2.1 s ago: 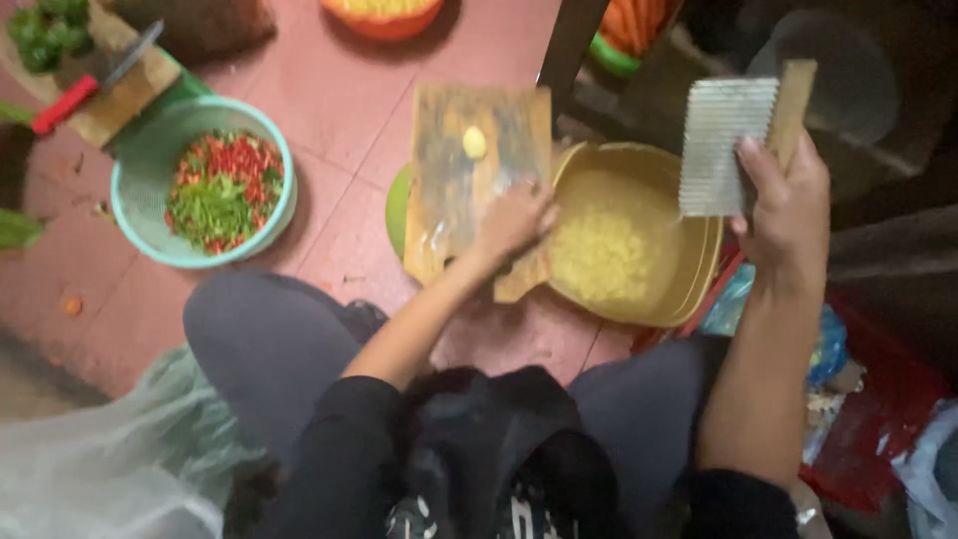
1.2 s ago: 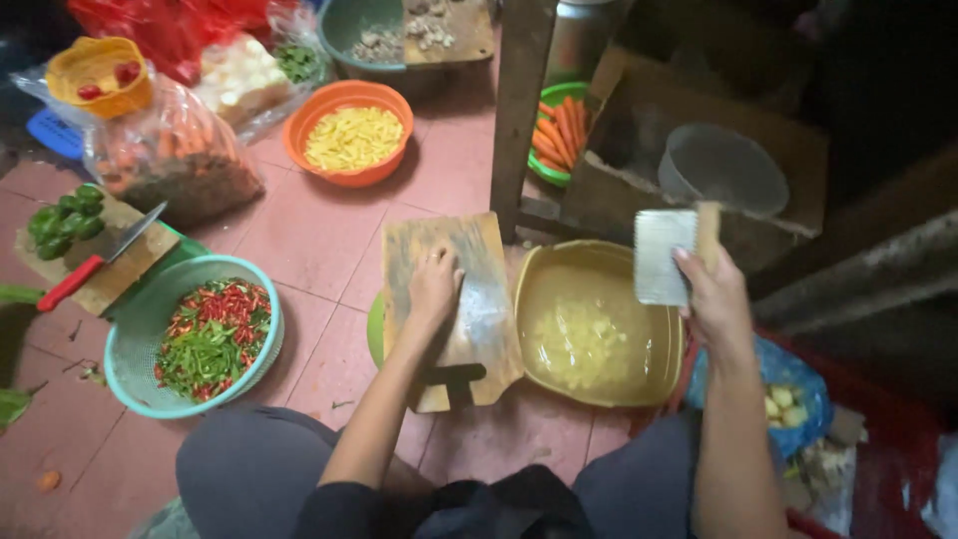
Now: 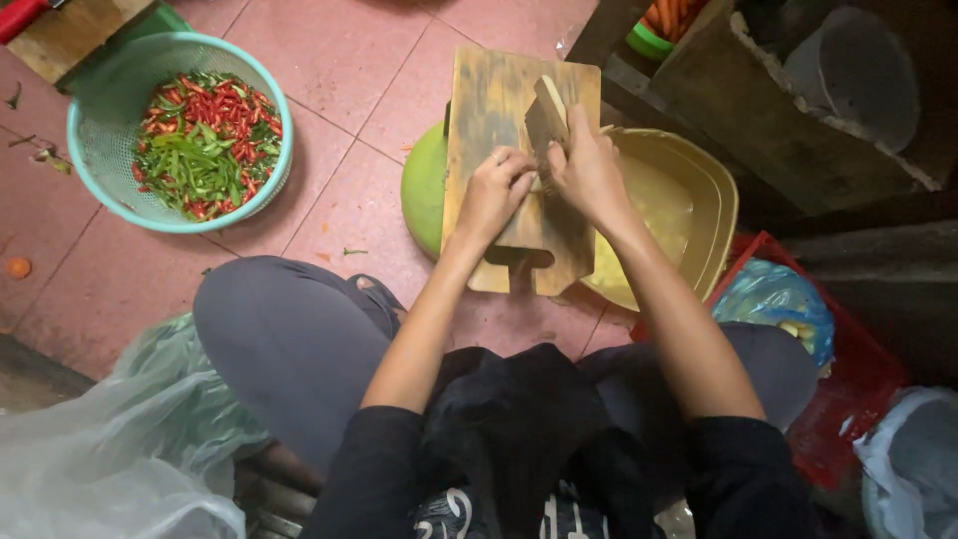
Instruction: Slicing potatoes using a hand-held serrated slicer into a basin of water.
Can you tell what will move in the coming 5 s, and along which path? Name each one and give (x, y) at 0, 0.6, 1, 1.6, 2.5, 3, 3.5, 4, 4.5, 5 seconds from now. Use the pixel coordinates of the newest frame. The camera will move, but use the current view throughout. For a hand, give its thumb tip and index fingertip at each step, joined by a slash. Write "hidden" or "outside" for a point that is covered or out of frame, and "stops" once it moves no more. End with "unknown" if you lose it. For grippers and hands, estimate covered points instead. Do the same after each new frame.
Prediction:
crinkle slicer with wooden handle: (548, 120) (557, 134) (642, 131) (554, 127) (543, 135) (674, 178) (849, 263) outside outside outside
small peeled potato piece: (533, 174) (537, 187) (554, 191) (558, 177) (568, 184) (682, 226) hidden hidden hidden hidden
left hand: (531, 174)/(533, 167) (525, 179)/(529, 170) (538, 174)/(531, 147) (537, 183)/(541, 164) (538, 191)/(542, 171) (598, 204)/(602, 176) (689, 312)/(696, 309) (708, 336)/(703, 336) (701, 333)/(697, 332) (788, 230)/(846, 272)
right hand: (553, 143)/(569, 120) (559, 143)/(577, 131) (647, 135)/(661, 118) (560, 143)/(574, 122) (550, 161)/(564, 140) (668, 186)/(687, 163) (860, 270)/(884, 252) outside outside outside

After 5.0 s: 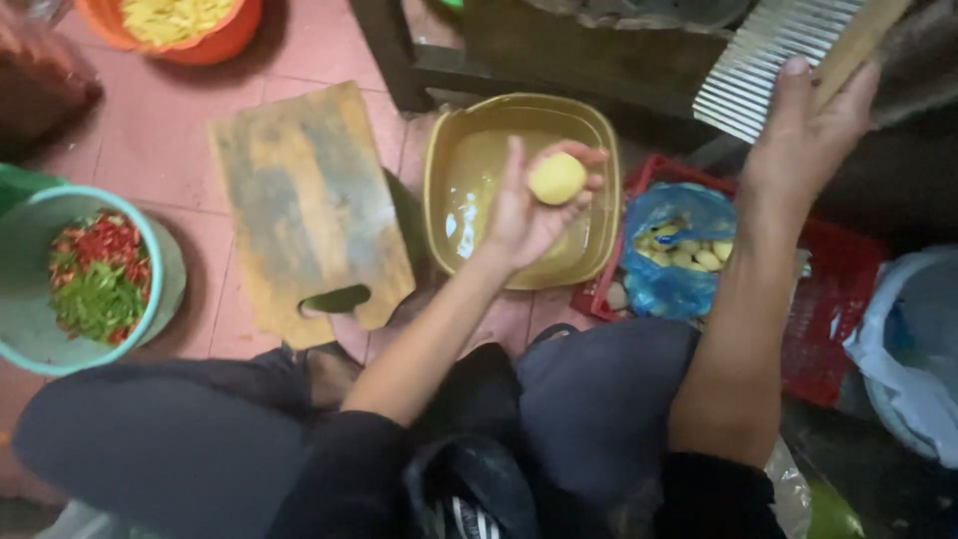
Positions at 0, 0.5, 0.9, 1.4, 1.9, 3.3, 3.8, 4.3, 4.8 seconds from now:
crinkle slicer with wooden handle: (793, 57) (455, 99) (314, 167) (299, 171) (311, 173) (284, 194) (310, 182) (323, 160) (514, 114)
peeled potato: (555, 178) (324, 204) (304, 220) (303, 221) (310, 216) (309, 240) stops
left hand: (509, 134)/(581, 149) (346, 214)/(314, 183) (311, 235)/(288, 216) (312, 228)/(304, 218) (325, 228)/(311, 213) (317, 240)/(306, 228) (314, 226)/(309, 217) (292, 221)/(279, 188) (39, 237)/outside
right hand: (795, 65)/(832, 37) (458, 103)/(469, 83) (321, 175)/(325, 147) (312, 183)/(314, 160) (324, 193)/(327, 173) (309, 207)/(306, 187) (323, 196)/(325, 174) (327, 163)/(328, 137) (520, 122)/(532, 115)

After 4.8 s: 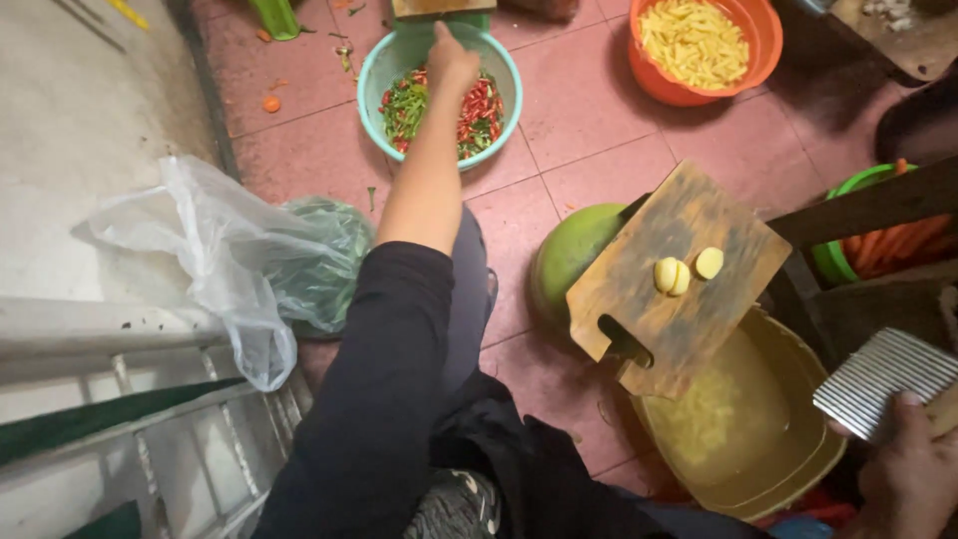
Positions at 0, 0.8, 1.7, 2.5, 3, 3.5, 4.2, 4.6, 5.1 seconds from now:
crinkle slicer with wooden handle: (895, 389) (854, 383) (860, 391) (857, 384) (804, 351) (725, 280) (791, 311) (737, 280) (727, 274)
peeled potato: (672, 275) (672, 275) (676, 293) (692, 233) stops
peeled potato slice: (709, 262) (709, 262) (709, 262) (701, 294) (696, 313) (705, 321) (689, 316) (705, 310) (692, 299)
left hand: (464, 53)/(429, 18) (462, 108)/(454, 94) (661, 286)/(680, 307) (698, 286)/(702, 279) (681, 307)/(700, 300) (691, 307)/(698, 302) (665, 313)/(691, 303) (685, 312)/(698, 298) (680, 298)/(684, 292)
right hand: (901, 402)/(904, 403) (863, 385)/(870, 379) (865, 391)/(876, 387) (862, 386)/(869, 381) (806, 360)/(824, 354) (726, 296)/(754, 277) (798, 312)/(819, 309) (734, 293)/(761, 285) (725, 284)/(749, 282)

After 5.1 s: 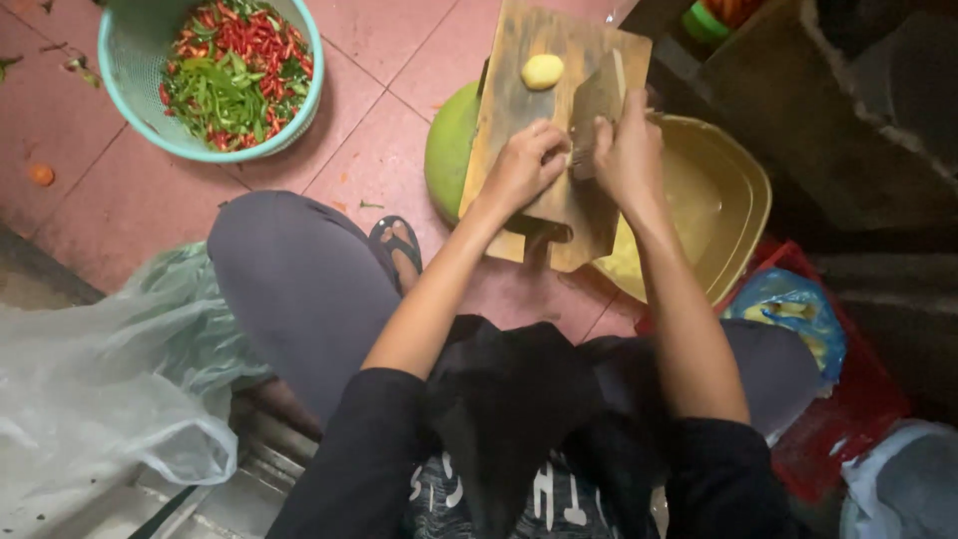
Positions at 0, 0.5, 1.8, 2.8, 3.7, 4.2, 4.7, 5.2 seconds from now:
crinkle slicer with wooden handle: (599, 105) (590, 108) (683, 120) (610, 94) (561, 90) (614, 148) (668, 139) (827, 147)
peeled potato: (542, 70) (542, 70) (576, 130) (564, 129) (550, 143) (584, 111) stops
left hand: (562, 155)/(562, 147) (557, 162)/(566, 136) (582, 148)/(582, 108) (565, 146)/(572, 112) (556, 155)/(563, 127) (544, 150)/(552, 129) (566, 176)/(579, 150) (616, 198)/(599, 131)
right hand: (601, 117)/(623, 103) (591, 124)/(615, 111) (688, 123)/(716, 102) (613, 92)/(633, 69) (571, 121)/(585, 90) (620, 153)/(636, 116) (681, 135)/(688, 117) (840, 152)/(849, 131)

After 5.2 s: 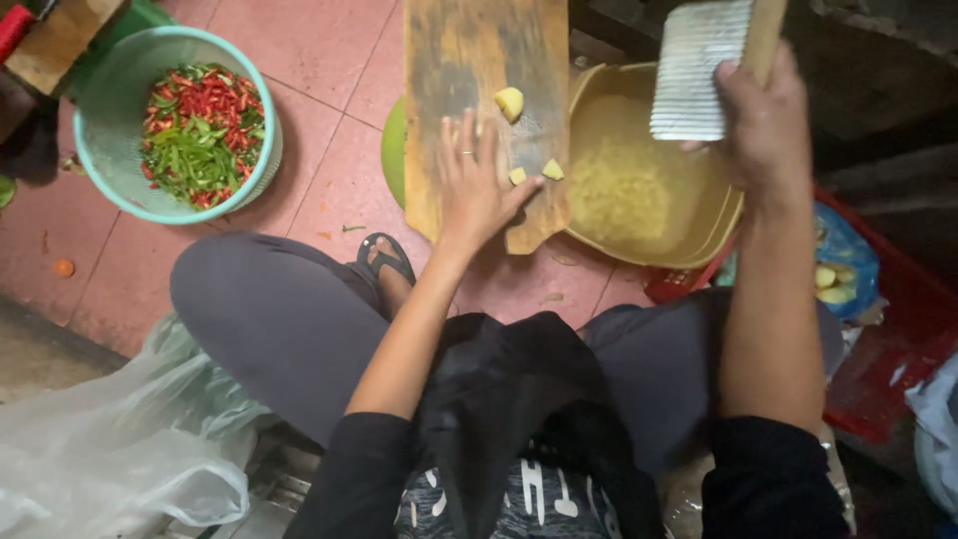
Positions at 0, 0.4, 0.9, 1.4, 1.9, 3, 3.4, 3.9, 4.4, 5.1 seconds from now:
crinkle slicer with wooden handle: (716, 67) (888, 60) (659, 98) (593, 102) (500, 91) (711, 147) (825, 101) (764, 2) (831, 29) (815, 19)
peeled potato: (509, 103) (509, 103) (509, 103) (498, 98) (492, 135) hidden hidden hidden hidden hidden
left hand: (534, 176)/(491, 118) (688, 148)/(702, 116) (426, 152)/(400, 125) (498, 111)/(493, 79) (486, 144)/(485, 121) (635, 168)/(633, 151) (688, 258)/(694, 252) (757, 176)/(757, 180) (742, 206)/(792, 198) (723, 243)/(747, 242)
right hand: (728, 69)/(732, 45) (899, 64)/(904, 25) (669, 96)/(676, 78) (595, 103)/(611, 88) (507, 106)/(521, 79) (707, 157)/(736, 128) (789, 153)/(828, 127) (738, 80)/(795, 20) (792, 107)/(860, 47) (775, 98)/(855, 20)

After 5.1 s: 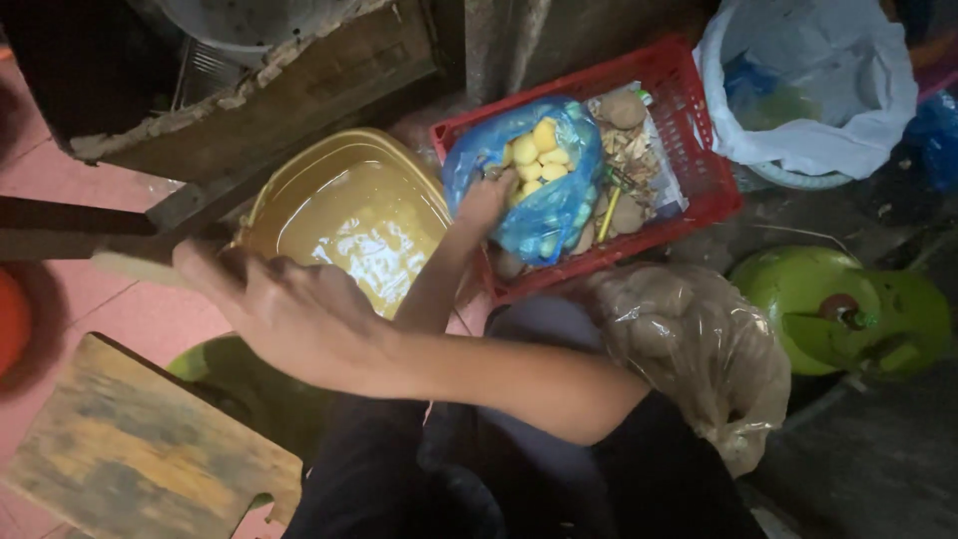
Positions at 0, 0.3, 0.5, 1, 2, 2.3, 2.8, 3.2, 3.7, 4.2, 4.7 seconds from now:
crinkle slicer with wooden handle: (150, 269) (156, 226) (292, 217) (131, 461) (100, 468) (93, 466) (84, 489) (98, 477) (90, 482) (62, 490) (117, 492)
peeled potato: hidden (524, 216) (468, 315) (151, 484) (151, 493) (145, 490) (164, 490) (151, 492) (187, 490) (182, 484) (178, 487)
left hand: (498, 195)/(510, 175) (537, 232)/(520, 203) (478, 324)/(469, 290) (167, 492)/(128, 492) (147, 501)/(139, 503) (147, 499)/(142, 501) (154, 491)/(140, 491) (167, 490)/(127, 496) (198, 495)/(159, 493) (195, 477)/(158, 480) (177, 493)/(165, 493)
right hand: (245, 295)/(173, 236) (230, 263)/(201, 208) (276, 208)/(293, 192) (154, 463)/(103, 424) (126, 470)/(67, 456) (132, 454)/(73, 450) (114, 480)/(51, 481) (134, 462)/(76, 467) (101, 480)/(39, 474) (62, 496)/outside (138, 487)/(82, 479)

